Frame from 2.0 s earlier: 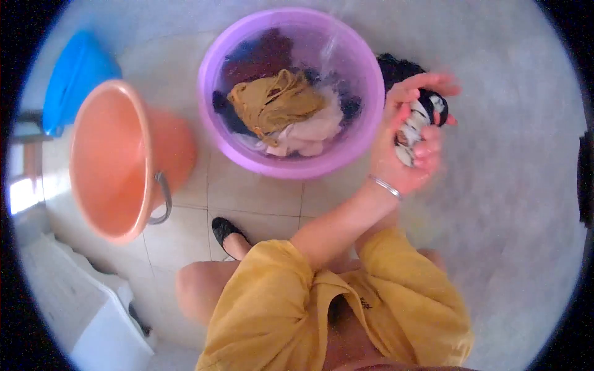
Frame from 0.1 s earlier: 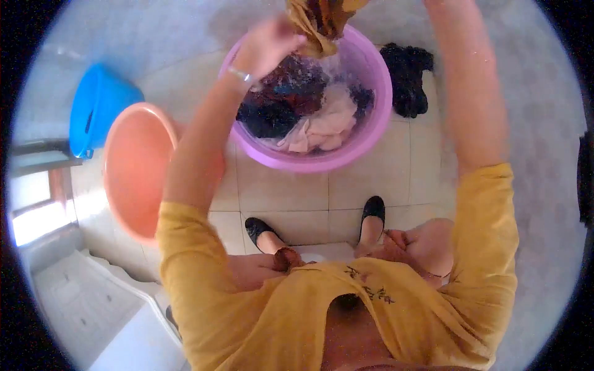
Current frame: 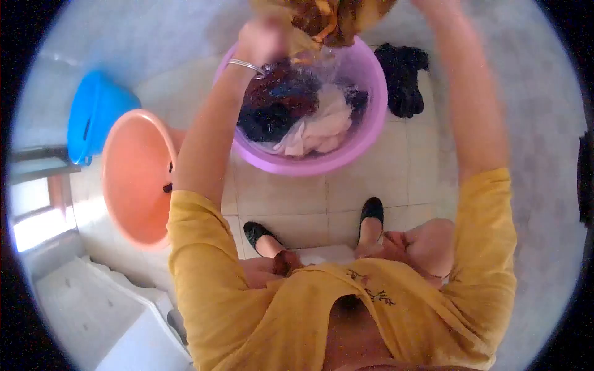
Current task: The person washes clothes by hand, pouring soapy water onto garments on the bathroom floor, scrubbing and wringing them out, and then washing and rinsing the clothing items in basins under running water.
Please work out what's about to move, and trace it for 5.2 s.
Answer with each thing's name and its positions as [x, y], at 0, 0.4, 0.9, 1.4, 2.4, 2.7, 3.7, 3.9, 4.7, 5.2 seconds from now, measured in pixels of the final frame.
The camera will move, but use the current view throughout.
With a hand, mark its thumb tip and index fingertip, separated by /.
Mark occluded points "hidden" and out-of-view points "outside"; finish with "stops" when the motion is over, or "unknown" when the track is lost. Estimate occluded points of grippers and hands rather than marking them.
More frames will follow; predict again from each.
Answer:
mustard yellow garment: hidden [311, 67] [310, 73] [283, 98] [311, 115] [325, 107] [328, 75] [327, 83] [339, 63] [315, 88]

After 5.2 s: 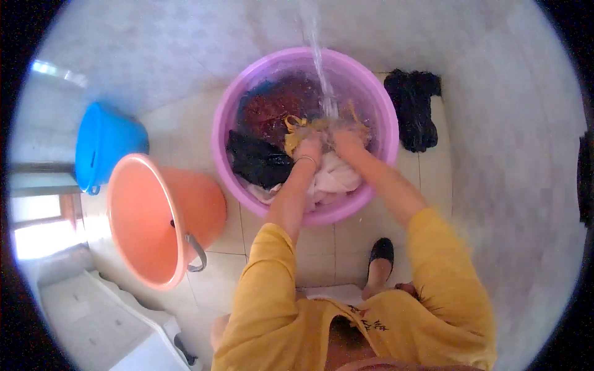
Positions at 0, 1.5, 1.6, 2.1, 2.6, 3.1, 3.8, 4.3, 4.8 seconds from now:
mustard yellow garment: [320, 130] [339, 162] [351, 169] [383, 169] [385, 157] [381, 158] [129, 156] [165, 223] [165, 223]
pale pink garment: [331, 179] [331, 179] [331, 179] [331, 179] [331, 179] [331, 179] [326, 171] [344, 143] hidden
left hand: [316, 144]/[313, 143] [309, 154]/[342, 148] [321, 154]/[342, 150] [353, 180]/[376, 170] [340, 179]/[365, 150] [391, 177]/[386, 170] [141, 189]/[126, 167] [120, 129]/[113, 110] unknown
right hand: [337, 140]/[334, 130] [353, 204]/[332, 200] [353, 206]/[334, 198] [343, 154]/[335, 159] [396, 163]/[365, 126] [343, 147]/[352, 139] [306, 188]/[310, 180] outside unknown

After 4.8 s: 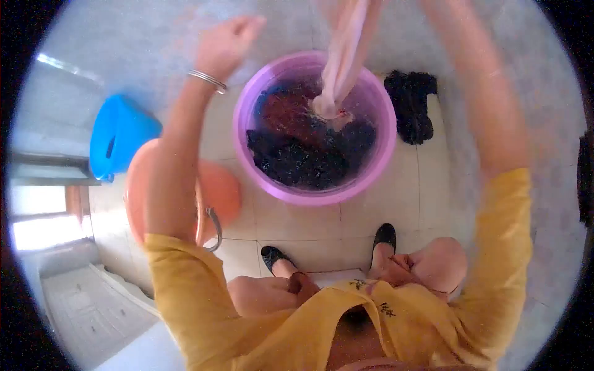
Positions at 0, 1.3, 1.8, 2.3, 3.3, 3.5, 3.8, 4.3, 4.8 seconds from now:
pale pink garment: hidden [397, 93] [373, 87] [352, 84] [298, 87] [290, 88] [279, 89] [320, 122] [341, 112]

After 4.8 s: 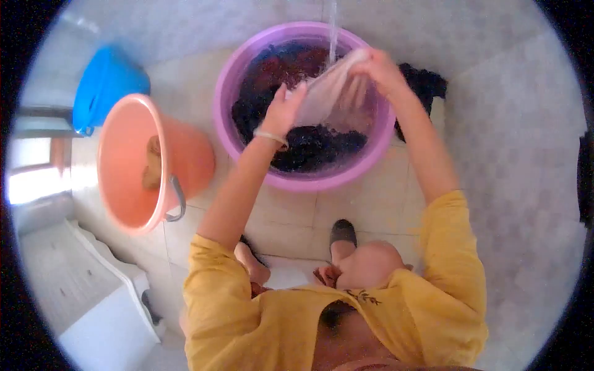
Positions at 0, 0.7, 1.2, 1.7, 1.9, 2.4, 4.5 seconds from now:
pale pink garment: [334, 93] [381, 90] [373, 106] [372, 134] [366, 118] [366, 124] [157, 145]
left hand: [303, 93]/[295, 85] [337, 106]/[354, 101] [326, 102]/[358, 84] [316, 88]/[343, 111] [321, 95]/[336, 87] [369, 117]/[360, 110] [280, 71]/[273, 52]
right hand: [350, 75]/[346, 64] [426, 38]/[419, 27] [418, 84]/[394, 68] [384, 144]/[390, 116] [393, 94]/[392, 89] [354, 111]/[350, 104] outside

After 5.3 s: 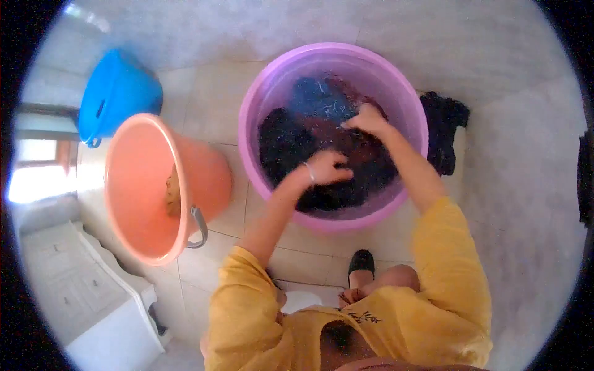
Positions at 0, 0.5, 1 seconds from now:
dark blue garment: [317, 97] [351, 87] [397, 76]

